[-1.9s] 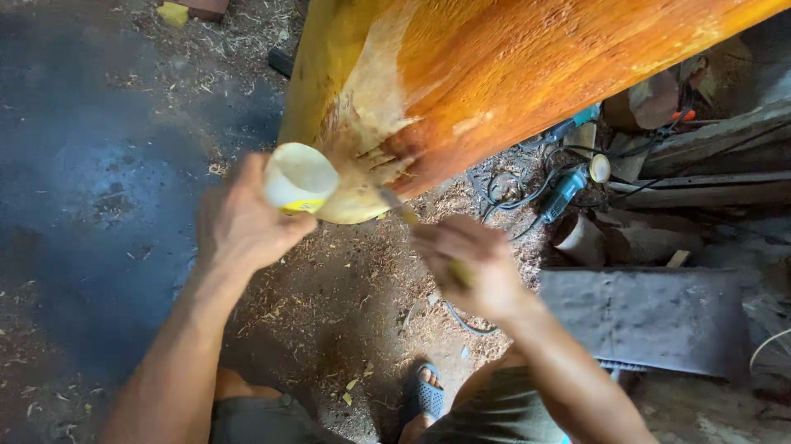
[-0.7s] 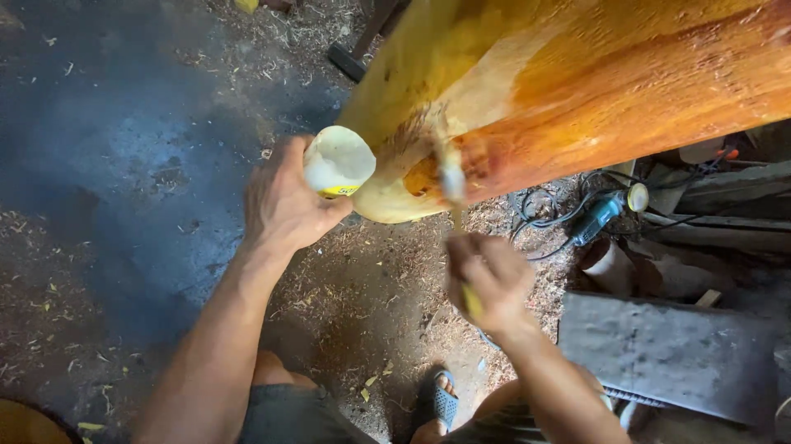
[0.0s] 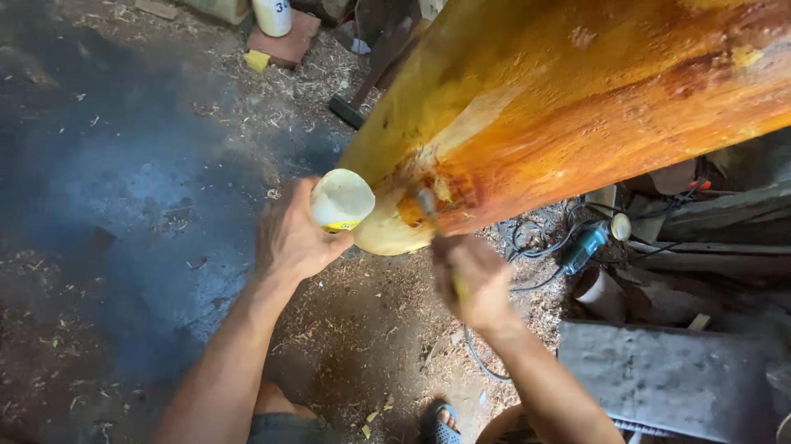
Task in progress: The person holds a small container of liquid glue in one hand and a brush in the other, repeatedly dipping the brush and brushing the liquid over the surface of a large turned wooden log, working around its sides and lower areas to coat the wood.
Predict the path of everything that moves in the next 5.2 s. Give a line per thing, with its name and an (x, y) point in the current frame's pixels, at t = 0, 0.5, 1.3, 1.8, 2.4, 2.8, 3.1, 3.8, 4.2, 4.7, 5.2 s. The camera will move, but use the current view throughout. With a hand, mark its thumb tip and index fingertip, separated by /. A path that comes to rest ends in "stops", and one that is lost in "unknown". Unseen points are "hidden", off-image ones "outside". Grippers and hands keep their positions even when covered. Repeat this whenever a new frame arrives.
small white plastic cup with yellow label: (341, 201) (345, 197) (348, 196) (350, 198) (346, 195) (334, 194) (326, 168) (393, 234) (389, 224) (343, 174) (308, 135)
paintbrush with yellow handle: (438, 229) (484, 202) (461, 229) (450, 194) (454, 208) (745, 240) (504, 284) (503, 281) (424, 234) (477, 208) (477, 190)
left hand: (349, 238)/(317, 178) (352, 237)/(319, 177) (354, 234)/(322, 176) (354, 233)/(326, 176) (353, 229)/(326, 174) (347, 228)/(311, 177) (348, 219)/(289, 149) (377, 257)/(396, 199) (363, 246)/(382, 192) (330, 199)/(327, 157) (304, 168)/(290, 116)
right hand: (449, 253)/(448, 248) (498, 234)/(497, 237) (476, 254)/(479, 260) (466, 213)/(469, 216) (463, 233)/(463, 225) (672, 282)/(671, 277) (523, 330)/(519, 319) (510, 306)/(514, 301) (422, 248)/(419, 234) (490, 226)/(487, 217) (472, 196)/(471, 194)

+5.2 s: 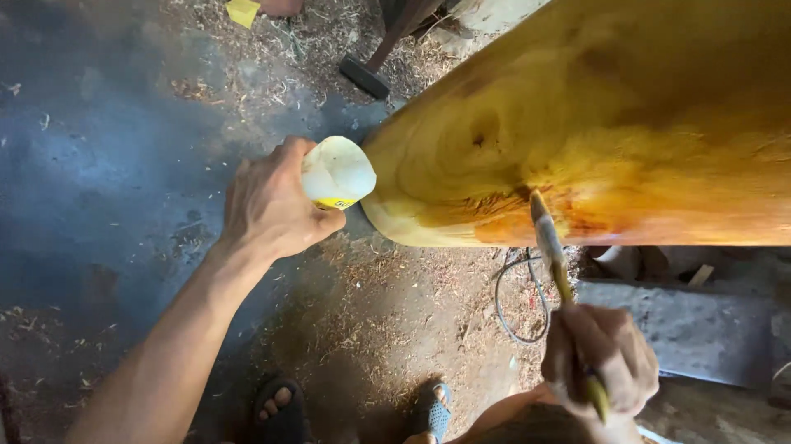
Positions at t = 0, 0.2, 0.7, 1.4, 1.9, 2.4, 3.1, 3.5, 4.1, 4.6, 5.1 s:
small white plastic cup with yellow label: (337, 174) (345, 179) (345, 188) (334, 204) (334, 203) (335, 208) (337, 207) (333, 211) (329, 205) (337, 209) (335, 207)
paintbrush with yellow handle: (562, 286) (412, 268) (482, 271) (637, 293) (445, 261) (415, 254) (388, 243) (382, 236) (405, 267) (421, 274) (419, 274)
left hand: (336, 215)/(313, 150) (343, 226)/(316, 160) (346, 234)/(313, 166) (337, 248)/(305, 180) (339, 245)/(302, 182) (342, 249)/(300, 188) (342, 251)/(300, 189) (338, 248)/(302, 192) (333, 243)/(302, 185) stops
right hand: (553, 289)/(557, 294) (413, 283)/(411, 275) (499, 293)/(499, 292) (619, 327)/(607, 322) (445, 279)/(442, 280) (412, 269)/(409, 264) (389, 252)/(387, 246) (386, 246)/(382, 238) (406, 276)/(402, 270) (423, 286)/(420, 282) (418, 284)/(414, 280)

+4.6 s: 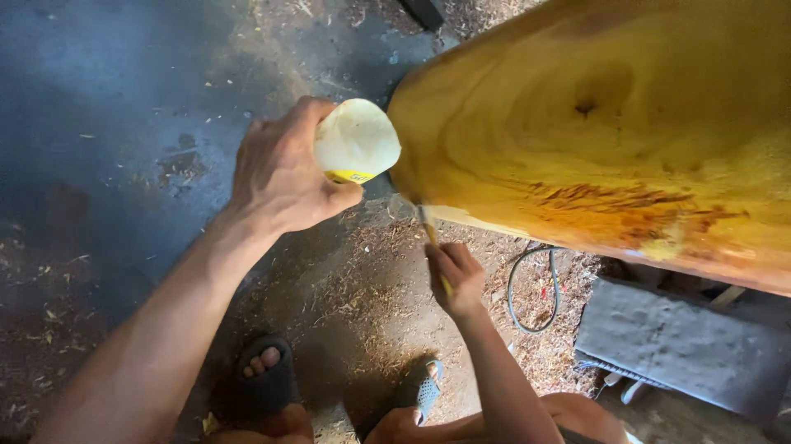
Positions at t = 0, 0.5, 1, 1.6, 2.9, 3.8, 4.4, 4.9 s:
small white plastic cup with yellow label: (356, 142) (354, 140) (353, 143) (336, 115) (441, 234) (458, 315) (492, 311) (460, 304)
paintbrush with yellow handle: (433, 242) (430, 242) (411, 233) (531, 266) outside (623, 392) (550, 366) (580, 391)
left hand: (350, 187)/(329, 109) (347, 185)/(327, 107) (345, 181)/(334, 109) (341, 159)/(320, 82) (413, 282)/(455, 176) (436, 351)/(471, 283) (483, 331)/(495, 288) (465, 331)/(454, 286)
right hand: (431, 256)/(429, 250) (426, 252)/(423, 247) (407, 242)/(405, 237) (509, 304)/(510, 291) outside outside/(623, 438) (537, 373)/(538, 368) (570, 410)/(576, 414)

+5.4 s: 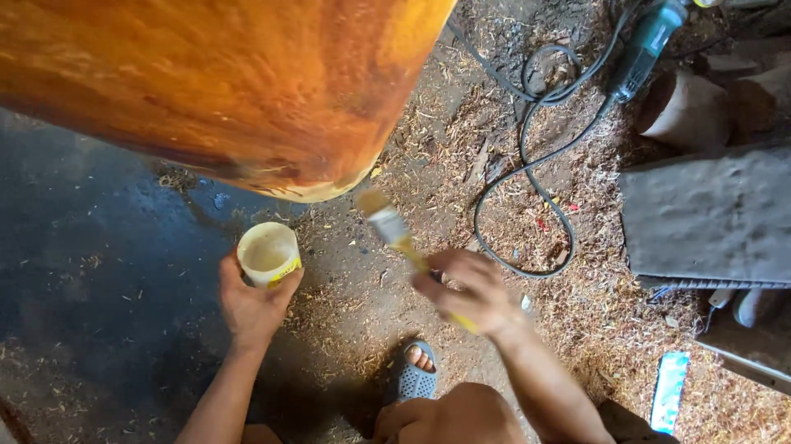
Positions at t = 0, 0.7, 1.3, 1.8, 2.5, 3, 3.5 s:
small white plastic cup with yellow label: (269, 255) (275, 270) (283, 272) (287, 278) (282, 276) (281, 270) (270, 272)
paintbrush with yellow handle: (413, 255) (394, 207) (400, 204) (406, 208) (388, 211) (396, 244) (370, 226)
left hand: (300, 270)/(250, 245) (302, 282)/(258, 259) (308, 286)/(266, 260) (310, 292)/(270, 268) (308, 291)/(265, 266) (307, 287)/(264, 265) (297, 287)/(247, 262)
right hand: (416, 280)/(411, 278) (414, 211)/(410, 211) (412, 211)/(409, 208) (420, 210)/(411, 211) (410, 220)/(403, 213) (419, 268)/(416, 254) (382, 226)/(377, 228)

